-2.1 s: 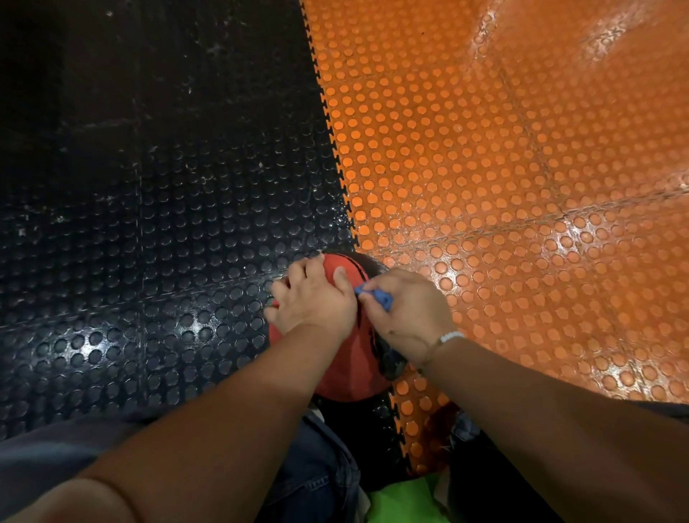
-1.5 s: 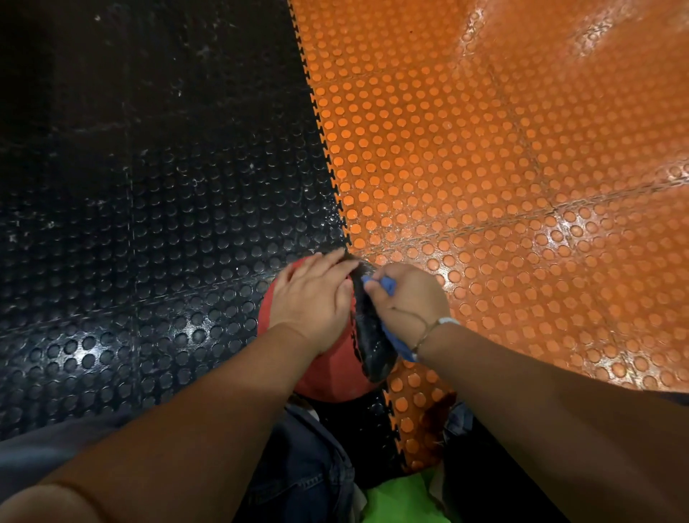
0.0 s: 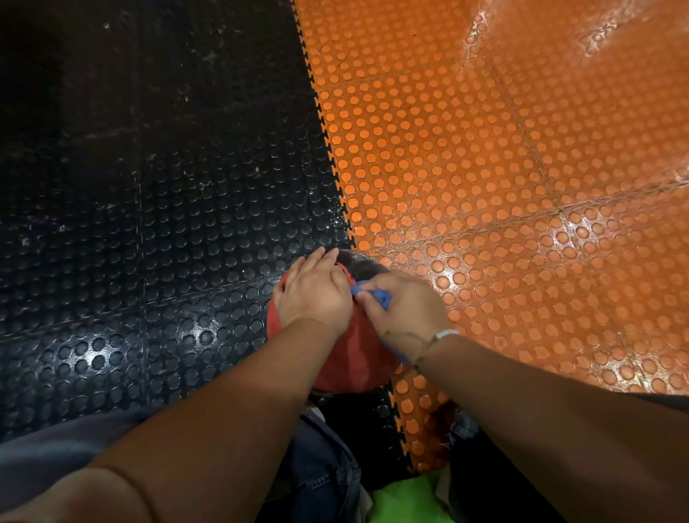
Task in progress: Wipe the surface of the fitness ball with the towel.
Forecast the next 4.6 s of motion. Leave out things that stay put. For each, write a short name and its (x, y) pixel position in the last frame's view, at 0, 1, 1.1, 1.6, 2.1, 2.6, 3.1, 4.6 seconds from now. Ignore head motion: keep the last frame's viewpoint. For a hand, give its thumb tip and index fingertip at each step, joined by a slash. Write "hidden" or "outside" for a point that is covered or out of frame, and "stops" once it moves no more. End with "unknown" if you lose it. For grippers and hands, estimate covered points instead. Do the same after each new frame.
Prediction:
red and black fitness ball: (338, 321) (338, 323) (339, 323) (348, 326) (339, 322) (340, 317) (341, 318) (325, 314)
blue towel: (379, 301) (393, 305) (383, 295) (393, 302) (380, 289) (426, 327) (374, 285) (391, 314)
left hand: (330, 265)/(331, 242) (322, 264)/(326, 245) (325, 265)/(329, 246) (340, 266)/(345, 246) (318, 264)/(326, 244) (328, 260)/(335, 238) (337, 266)/(348, 245) (320, 253)/(309, 246)
right hand: (359, 287)/(360, 286) (368, 278)/(371, 263) (360, 282)/(362, 267) (371, 271)/(367, 261) (363, 285)/(360, 272) (413, 284)/(412, 279) (360, 283)/(364, 248) (383, 284)/(389, 272)

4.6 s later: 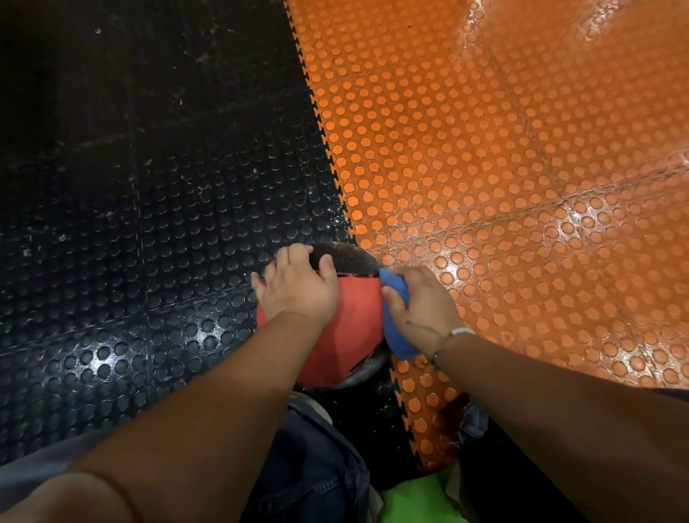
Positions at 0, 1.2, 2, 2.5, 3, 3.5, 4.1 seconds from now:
red and black fitness ball: (328, 316) (348, 330) (345, 333) (352, 336) (350, 337) (342, 331) (361, 343)
blue towel: (395, 314) (421, 323) (392, 317) (416, 321) (415, 328) (391, 323) (436, 336)
left hand: (321, 255)/(310, 248) (377, 301)/(366, 273) (359, 293)/(355, 283) (372, 295)/(371, 285) (361, 299)/(364, 286) (338, 287)/(340, 273) (383, 301)/(381, 275)
right hand: (386, 284)/(392, 271) (407, 280)/(408, 281) (372, 281)/(373, 272) (401, 281)/(401, 277) (399, 283)/(399, 297) (372, 284)/(367, 289) (427, 292)/(426, 303)

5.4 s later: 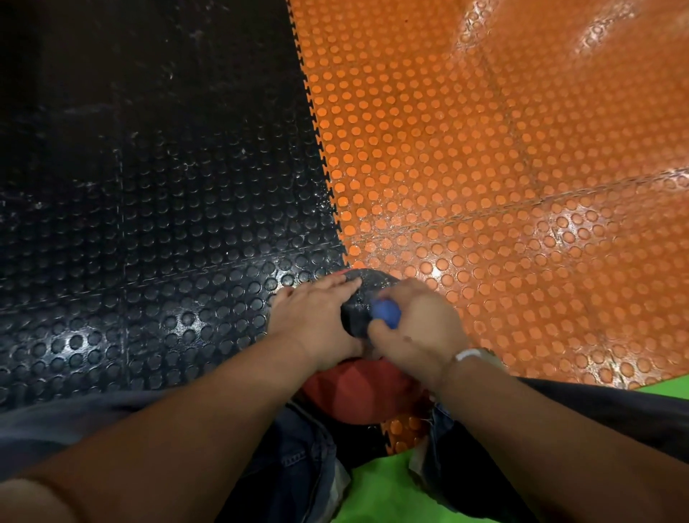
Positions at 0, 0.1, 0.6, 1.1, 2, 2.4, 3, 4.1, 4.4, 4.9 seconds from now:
red and black fitness ball: (358, 346) (358, 346) (365, 349) (365, 349) (368, 356) (368, 357) (370, 356) (371, 359) stops
blue towel: (386, 314) (381, 323) (422, 343) (406, 341) (405, 343) (415, 345) (400, 352) (421, 342) (426, 339) (393, 323)
left hand: (377, 342)/(362, 267) (376, 339)/(361, 265) (387, 364)/(368, 268) (388, 360)/(363, 267) (387, 365)/(367, 281) (384, 371)/(362, 284) (378, 349)/(340, 277) (387, 360)/(353, 281) (375, 360)/(354, 281) (382, 361)/(356, 282)
right hand: (375, 311)/(373, 293) (366, 325)/(361, 304) (402, 296)/(397, 292) (386, 320)/(382, 316) (385, 293)/(386, 289) (394, 296)/(393, 290) (373, 312)/(378, 301) (397, 297)/(399, 293) (401, 294)/(404, 280) (379, 340)/(366, 324)

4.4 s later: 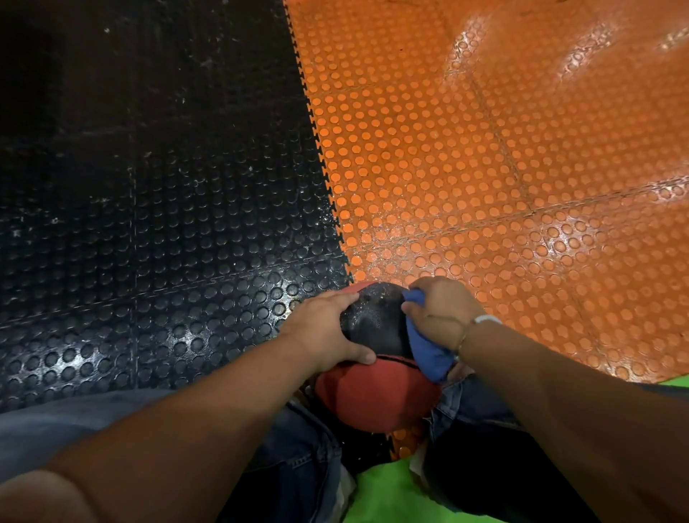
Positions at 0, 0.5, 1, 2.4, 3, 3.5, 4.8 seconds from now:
blue towel: (426, 340) (395, 324) (425, 341) (423, 348) (423, 343) (430, 332) (442, 332)
left hand: (379, 359)/(358, 286) (385, 360)/(359, 287) (391, 353)/(361, 283) (395, 349)/(369, 282) (396, 370)/(380, 292) (397, 362)/(381, 287) (399, 372)/(391, 292)
right hand: (402, 297)/(405, 285) (382, 340)/(370, 326) (403, 298)/(399, 287) (397, 305)/(401, 307) (396, 303)/(391, 304) (399, 291)/(393, 291) (418, 287)/(415, 292)

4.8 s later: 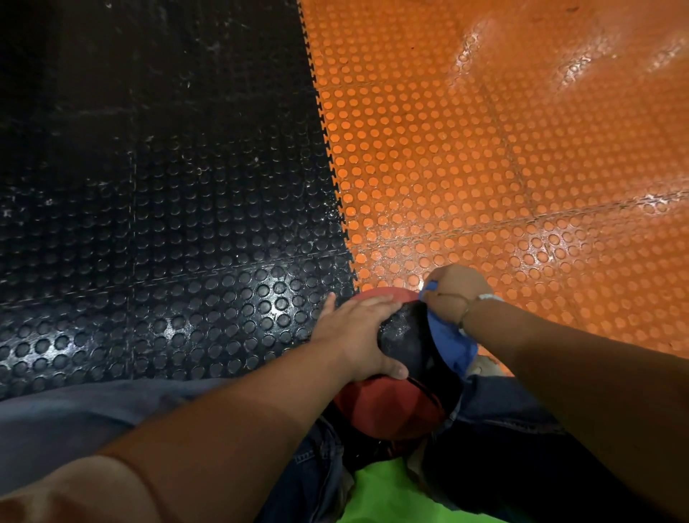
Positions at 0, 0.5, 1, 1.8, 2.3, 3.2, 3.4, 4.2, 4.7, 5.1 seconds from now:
blue towel: (450, 333) (435, 328) (450, 332) (431, 344) (433, 336) (429, 355) (428, 364) (437, 342) (431, 348) (434, 366)
left hand: (410, 371)/(402, 292) (403, 369)/(394, 289) (412, 364)/(390, 282) (403, 366)/(384, 284) (404, 363)/(384, 283) (405, 363)/(381, 283) (399, 348)/(364, 279) (407, 367)/(381, 291) (410, 372)/(383, 297) (413, 365)/(385, 288)
right hand: (428, 287)/(424, 292) (405, 286)/(402, 291) (427, 286)/(424, 288) (394, 309)/(385, 308) (408, 290)/(399, 285) (398, 313)/(392, 315) (390, 321)/(385, 321) (404, 295)/(402, 293) (393, 306)/(385, 304) (392, 322)/(387, 317)

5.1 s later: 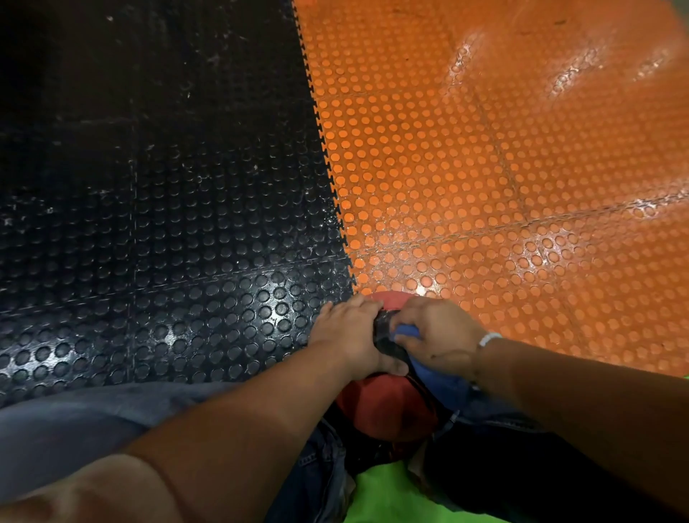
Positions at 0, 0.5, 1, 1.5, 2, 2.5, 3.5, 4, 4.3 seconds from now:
red and black fitness ball: (391, 366) (392, 363) (389, 360) (398, 364) (399, 365) (396, 366) (383, 340) (386, 337) (390, 349)
blue towel: (433, 368) (439, 349) (425, 357) (439, 342) (442, 342) (433, 362) (327, 326) (355, 332) (331, 323)
left hand: (412, 367)/(384, 292) (411, 361)/(381, 289) (406, 355)/(373, 286) (417, 362)/(388, 291) (419, 368)/(391, 292) (419, 369)/(394, 300) (355, 287)/(353, 280) (382, 298)/(378, 291) (359, 286)/(337, 279)
right hand: (392, 325)/(386, 321) (407, 300)/(408, 298) (384, 313)/(381, 312) (404, 295)/(405, 298) (408, 294)/(409, 297) (396, 318)/(387, 314) (411, 303)/(413, 281) (411, 280)/(412, 281) (417, 286)/(418, 294)

